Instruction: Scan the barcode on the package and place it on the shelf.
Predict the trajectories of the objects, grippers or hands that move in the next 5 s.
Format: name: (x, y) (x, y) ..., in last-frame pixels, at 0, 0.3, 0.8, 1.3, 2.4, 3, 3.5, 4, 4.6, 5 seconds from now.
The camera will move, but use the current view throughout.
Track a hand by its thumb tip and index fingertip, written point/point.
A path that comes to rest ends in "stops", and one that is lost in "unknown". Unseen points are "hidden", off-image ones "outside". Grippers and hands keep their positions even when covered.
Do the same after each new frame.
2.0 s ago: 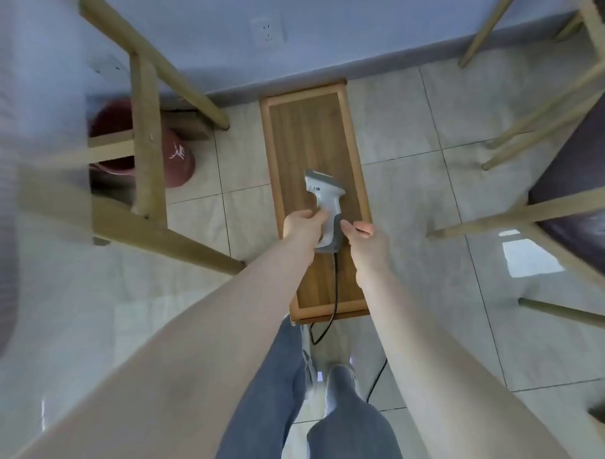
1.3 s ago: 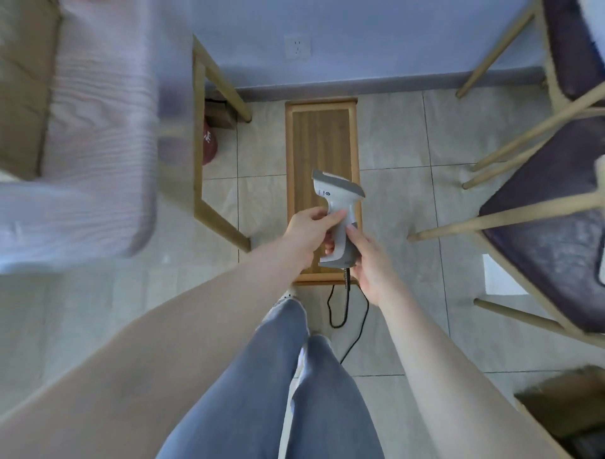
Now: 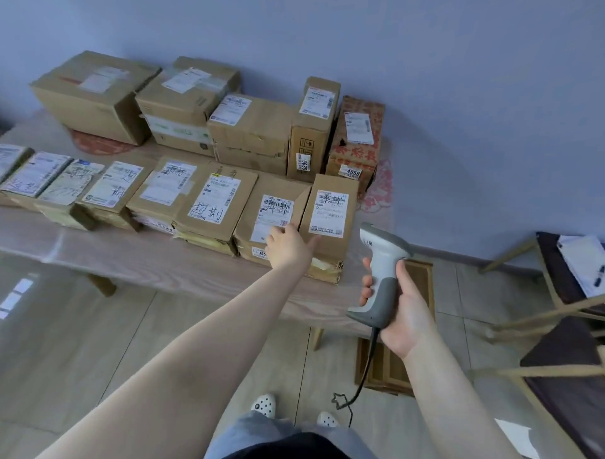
grey barcode scanner: (382, 273) (388, 272) (417, 273) (418, 260) (398, 240) (334, 262) outside outside hidden hidden
long narrow cardboard box: (328, 223) (328, 223) (347, 232) (359, 233) (343, 215) (198, 265) outside outside hidden hidden
left hand: (318, 235)/(292, 228) (334, 250)/(302, 234) (364, 255)/(337, 258) (362, 264)/(345, 254) (345, 257)/(316, 234) (214, 328)/(192, 305) outside outside unknown
right hand: (397, 259)/(362, 262) (400, 257)/(366, 261) (430, 258)/(395, 264) (432, 242)/(398, 250) (409, 217)/(379, 231) (343, 241)/(309, 253) outside outside unknown

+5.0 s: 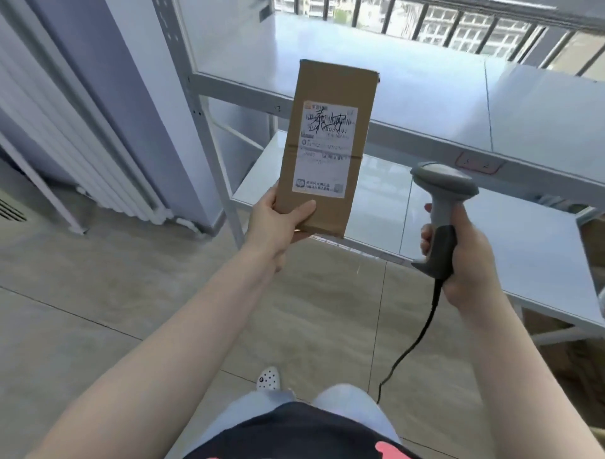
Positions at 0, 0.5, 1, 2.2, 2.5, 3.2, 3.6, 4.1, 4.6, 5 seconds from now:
grey barcode scanner: (441, 216) (380, 104) (350, 61) (326, 80) (344, 135) (542, 438) outside hidden hidden hidden
long narrow cardboard box: (326, 149) (279, 31) outside (243, 12) (240, 10) hidden hidden hidden hidden hidden
left hand: (313, 204)/(301, 185) (273, 93)/(262, 82) (242, 16)/(236, 24) outside/(216, 27) (265, 107)/(267, 117) (430, 308)/(428, 312) outside outside outside unknown
right hand: (455, 196)/(427, 209) (388, 80)/(367, 101) (354, 33)/(337, 60) (333, 55)/(318, 76) (353, 112)/(338, 131) (579, 437)/(530, 409) outside unknown

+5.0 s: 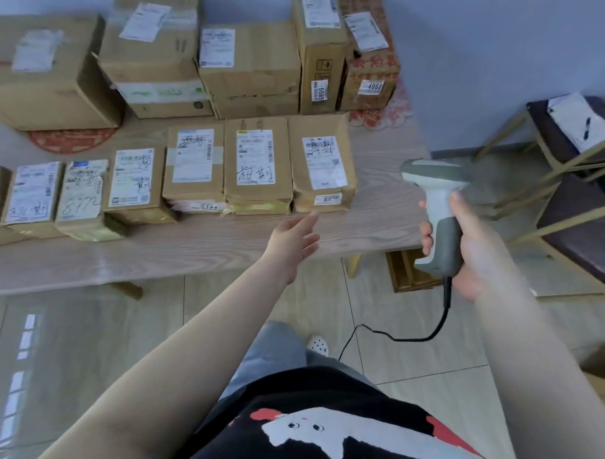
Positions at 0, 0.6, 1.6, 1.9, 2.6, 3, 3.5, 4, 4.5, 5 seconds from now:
grey barcode scanner: (439, 216) (453, 162) (484, 151) (480, 150) (468, 158) (409, 199) (235, 351) outside outside hidden
wrinkled cardboard box with number sticker: (322, 163) (322, 156) (378, 150) (381, 147) (360, 157) (288, 240) outside outside outside hidden
left hand: (317, 214)/(311, 223) (325, 161)/(313, 196) (397, 177)/(369, 195) (407, 165)/(366, 192) (379, 183)/(353, 204) (316, 284)/(285, 307) outside outside outside unknown
right hand: (453, 187)/(418, 204) (460, 139)/(433, 158) (494, 123)/(456, 151) (484, 122)/(451, 147) (472, 131)/(444, 156) (406, 177)/(386, 204) (214, 337)/(218, 361) outside outside unknown

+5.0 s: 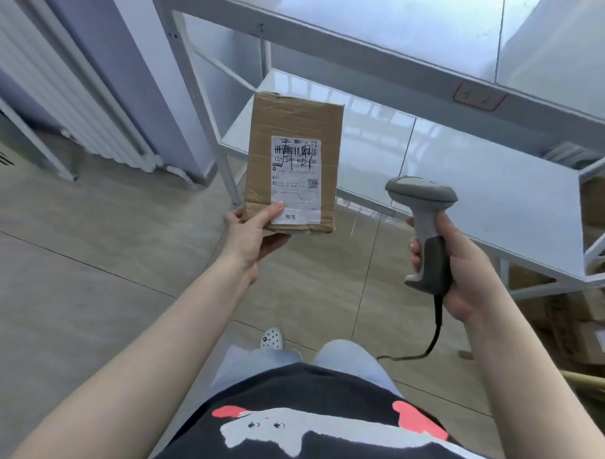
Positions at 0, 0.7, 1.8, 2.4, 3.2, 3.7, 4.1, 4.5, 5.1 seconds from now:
grey barcode scanner: (426, 233) (409, 34) outside outside outside outside (427, 94) (448, 256) outside
wrinkled cardboard box with number sticker: (294, 164) outside outside outside outside outside outside hidden hidden
left hand: (283, 205)/(254, 209) (294, 12)/(274, 31) outside outside outside outside (352, 67)/(353, 77) (375, 173)/(373, 180) (514, 371)/(496, 370)
right hand: (439, 207)/(406, 220) (421, 0)/(390, 27) outside outside outside outside (444, 69)/(415, 85) (478, 242)/(442, 239) outside

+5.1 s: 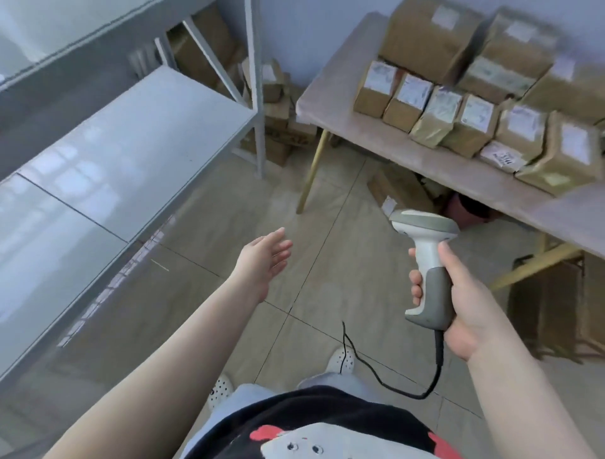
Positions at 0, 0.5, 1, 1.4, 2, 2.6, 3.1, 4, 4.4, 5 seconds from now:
grey barcode scanner: (429, 267) outside outside outside outside outside outside outside outside outside
cardboard box with yellow-marked label: (565, 153) (565, 153) (565, 153) (565, 153) (587, 153) outside outside outside outside outside
left hand: (283, 230)/(285, 236) (464, 220)/(455, 227) (566, 177)/(545, 185) (589, 148)/(545, 166) (600, 163)/(560, 168) outside/(580, 203) outside outside outside outside
right hand: (437, 239)/(406, 252) outside outside outside outside outside outside outside outside outside

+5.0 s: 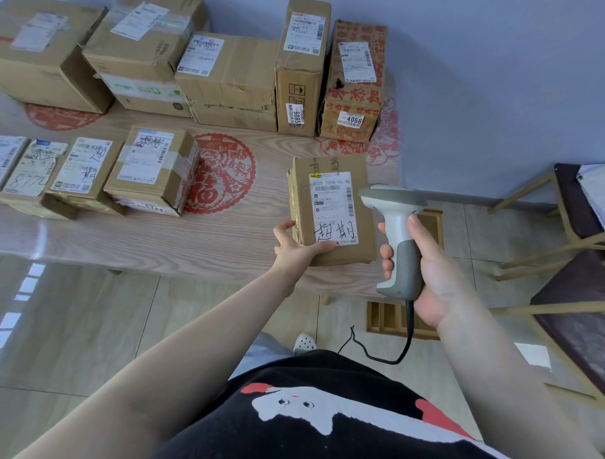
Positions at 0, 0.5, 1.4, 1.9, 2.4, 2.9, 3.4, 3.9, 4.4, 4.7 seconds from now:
grey barcode scanner: (398, 240) (362, 238) (315, 241) (143, 323) outside outside outside hidden hidden hidden
cardboard box with yellow-marked label: (332, 210) (314, 205) (244, 206) outside outside outside hidden hidden hidden hidden
left hand: (343, 243)/(297, 224) (327, 242)/(286, 222) (251, 244)/(217, 236) (2, 419)/(3, 407) outside outside unknown
right hand: (408, 213)/(376, 225) (368, 208)/(340, 222) (318, 213)/(294, 229) (124, 302)/(127, 319) outside outside outside unknown

